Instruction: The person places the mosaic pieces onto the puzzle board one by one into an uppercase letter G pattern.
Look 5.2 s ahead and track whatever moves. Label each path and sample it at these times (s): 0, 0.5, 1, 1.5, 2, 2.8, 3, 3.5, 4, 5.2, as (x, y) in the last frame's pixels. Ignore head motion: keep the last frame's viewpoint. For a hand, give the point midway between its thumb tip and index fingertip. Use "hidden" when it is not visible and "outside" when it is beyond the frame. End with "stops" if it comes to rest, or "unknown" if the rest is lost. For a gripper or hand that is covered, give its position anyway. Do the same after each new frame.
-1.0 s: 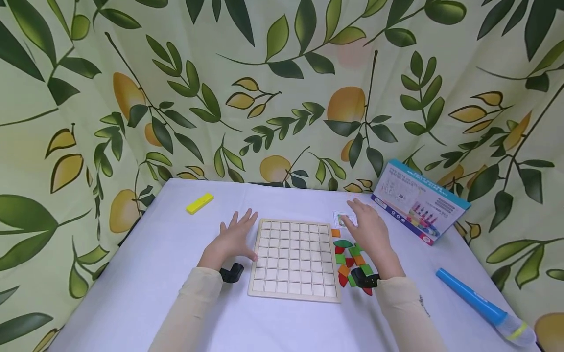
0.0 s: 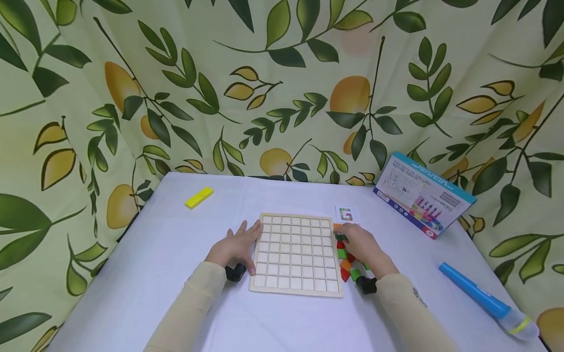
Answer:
dark green quarter-circle tile: (340, 238) (341, 238) (342, 236) (347, 233) (350, 234) (315, 220) (291, 222) (275, 228) stops
right hand: (342, 239) (344, 243) (346, 240) (349, 240) (351, 238) (318, 224) (294, 226) (277, 231) (287, 224) (366, 245)

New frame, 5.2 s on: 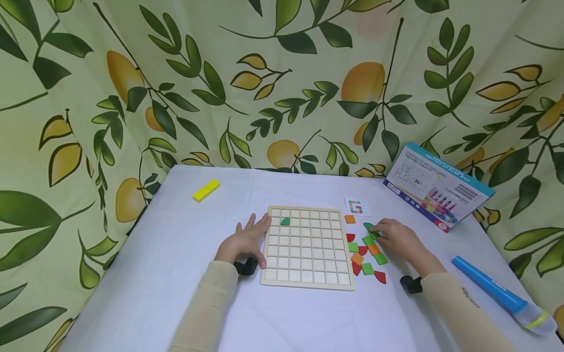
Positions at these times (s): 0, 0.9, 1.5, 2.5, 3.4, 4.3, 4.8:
light green square tile: (375, 235) (326, 216) (293, 220) stops
orange square tile: (350, 219) (350, 219) (350, 219) (350, 219) (349, 217) (307, 220) (305, 221)
right hand: (377, 240) (329, 221) (295, 223) (287, 222) (351, 219) (308, 223) (307, 222)

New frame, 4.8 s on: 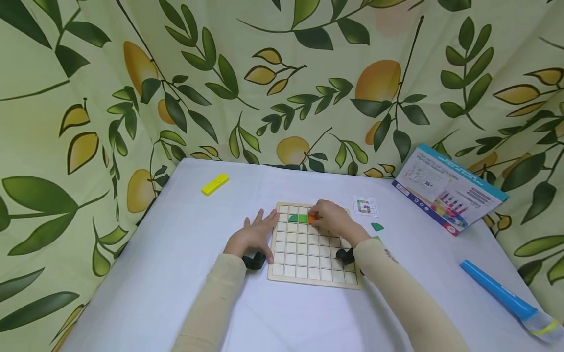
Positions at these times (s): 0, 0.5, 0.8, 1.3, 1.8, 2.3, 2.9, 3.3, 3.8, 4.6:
dark green quarter-circle tile: (377, 227) (377, 224) (377, 225) (368, 220) (329, 218) (323, 220) stops
light green square tile: (376, 241) (376, 241) (376, 241) (376, 241) (376, 241) (376, 241) (376, 241) (376, 241) (376, 239) (364, 227)
right hand: (315, 220) (373, 226) (379, 230) (367, 226) (330, 221) (324, 222) (352, 222) (378, 238) (384, 243) (368, 233)

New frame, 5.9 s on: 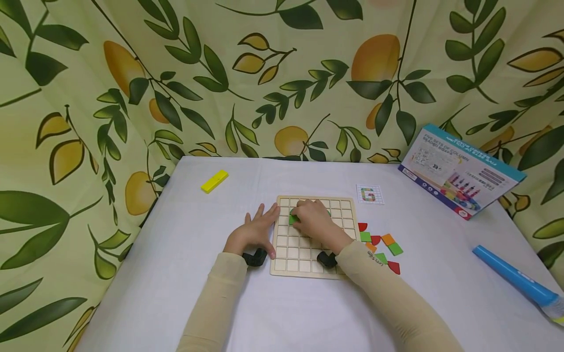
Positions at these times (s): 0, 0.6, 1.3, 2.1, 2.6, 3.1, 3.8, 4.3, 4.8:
orange square tile: (388, 240) (388, 240) (388, 238) (388, 237) (361, 226) (312, 227) (293, 231) stops
right hand: (296, 224) (321, 212) (379, 230) (390, 242) (362, 230) (313, 230) (297, 235) (300, 229) (348, 223)

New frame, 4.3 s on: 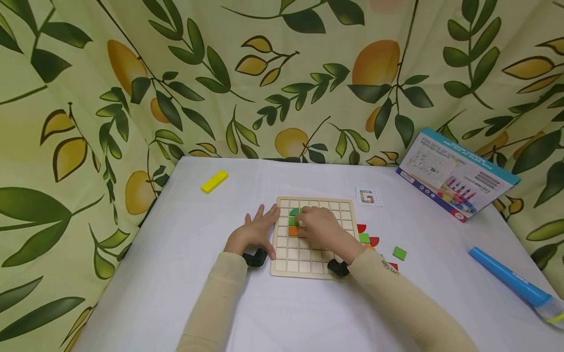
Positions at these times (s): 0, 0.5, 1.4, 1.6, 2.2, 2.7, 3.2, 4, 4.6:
light green square tile: (399, 253) (401, 252) (403, 250) (403, 250) (352, 229) (314, 230) (299, 233) (293, 241) (293, 241)
right hand: (300, 229) (348, 224) (401, 256) (403, 256) (354, 232) (315, 232) (299, 237) (293, 244) (341, 240)

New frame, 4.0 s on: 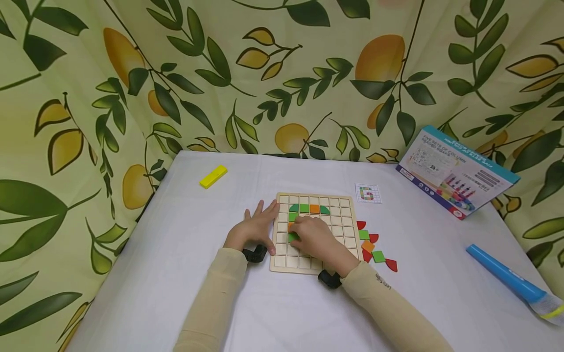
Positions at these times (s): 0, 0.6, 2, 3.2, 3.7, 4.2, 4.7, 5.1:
red quarter-circle tile: (391, 265) hidden (392, 259) (366, 246) (316, 244) (296, 248) stops
right hand: (292, 241) (340, 237) (395, 268) (369, 253) (317, 250) (299, 252) (296, 253) (299, 247)

